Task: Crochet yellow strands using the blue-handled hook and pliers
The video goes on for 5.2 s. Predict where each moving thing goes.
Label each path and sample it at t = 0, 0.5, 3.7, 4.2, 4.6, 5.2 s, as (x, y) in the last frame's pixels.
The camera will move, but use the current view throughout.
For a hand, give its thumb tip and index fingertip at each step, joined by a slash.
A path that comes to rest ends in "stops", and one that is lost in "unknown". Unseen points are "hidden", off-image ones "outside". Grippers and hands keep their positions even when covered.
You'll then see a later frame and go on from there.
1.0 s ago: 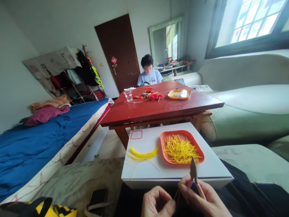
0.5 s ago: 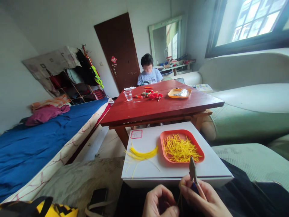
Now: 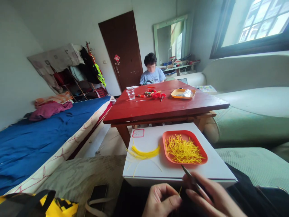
pink-handled pliers: (194, 183) (211, 165) (207, 157) stops
blue-handled crochet hook: hidden hidden hidden (208, 179) (203, 182) (196, 185)
yellow strand: (180, 192) (176, 195) hidden hidden (187, 208) (177, 190)
left hand: (181, 196)/(178, 203) (179, 193)/(177, 202) outside/(185, 216) (183, 216)/(185, 213) (184, 215)/outside (174, 189)/(176, 195)
right hand: (188, 187)/(186, 182) (212, 169)/(209, 163) (203, 211)/(187, 202) (199, 210)/(187, 204) outside/(192, 208) (179, 194)/(189, 201)

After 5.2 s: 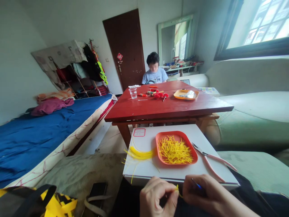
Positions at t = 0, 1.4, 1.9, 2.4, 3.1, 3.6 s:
blue-handled crochet hook: (198, 186) hidden hidden hidden (175, 182) (174, 183)
yellow strand: (178, 190) (172, 187) (171, 189) (170, 180) (167, 178) (166, 179)
left hand: (175, 190)/(177, 196) (173, 188)/(172, 196) (169, 191)/(171, 197) (166, 177)/(170, 185) (168, 181)/(167, 189) (168, 183)/(167, 188)

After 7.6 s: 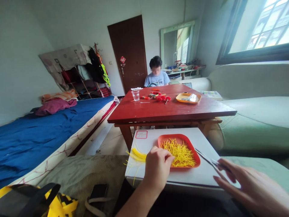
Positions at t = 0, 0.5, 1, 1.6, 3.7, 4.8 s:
blue-handled crochet hook: (220, 166) (206, 152) (218, 158) (218, 162) (205, 190) (196, 196)
yellow strand: hidden hidden hidden (151, 154) (183, 202) outside
left hand: (172, 159)/(176, 164) (144, 159)/(147, 162) (141, 160)/(145, 164) (145, 154)/(150, 154) unknown
right hand: (213, 177)/(213, 169) (202, 154)/(209, 161) (210, 159)/(208, 157) (209, 164)/(205, 160) (186, 187)/(187, 195) (187, 205)/(187, 209)

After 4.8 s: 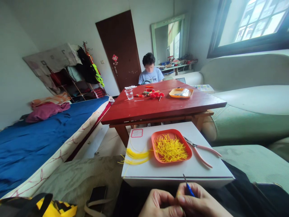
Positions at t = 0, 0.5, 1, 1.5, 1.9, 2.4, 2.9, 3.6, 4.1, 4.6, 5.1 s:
blue-handled crochet hook: (190, 189) (190, 191) (192, 191) (193, 189) (193, 187) (194, 185) (186, 182) hidden hidden hidden (170, 179)
yellow strand: (182, 211) hidden hidden hidden (180, 210) (173, 186) (174, 193) (168, 188) (170, 188) (166, 184) (166, 174)
right hand: (182, 199)/(182, 203) (181, 203)/(184, 207) (180, 197)/(181, 202) (190, 209)/(180, 206) outside/(185, 212) (178, 190)/(189, 201) (176, 197)/(182, 199) unknown

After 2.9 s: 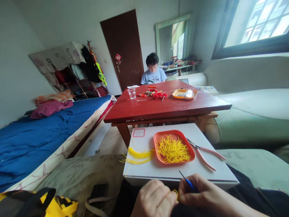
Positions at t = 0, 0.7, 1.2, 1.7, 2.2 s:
blue-handled crochet hook: (189, 183) hidden hidden hidden (173, 179)
yellow strand: (176, 193) (170, 188) (172, 188) (169, 184) (169, 174)
left hand: (174, 196)/(175, 198) (170, 188)/(171, 196) (172, 188)/(172, 196) (169, 185)/(169, 191) (163, 174)/(169, 181)

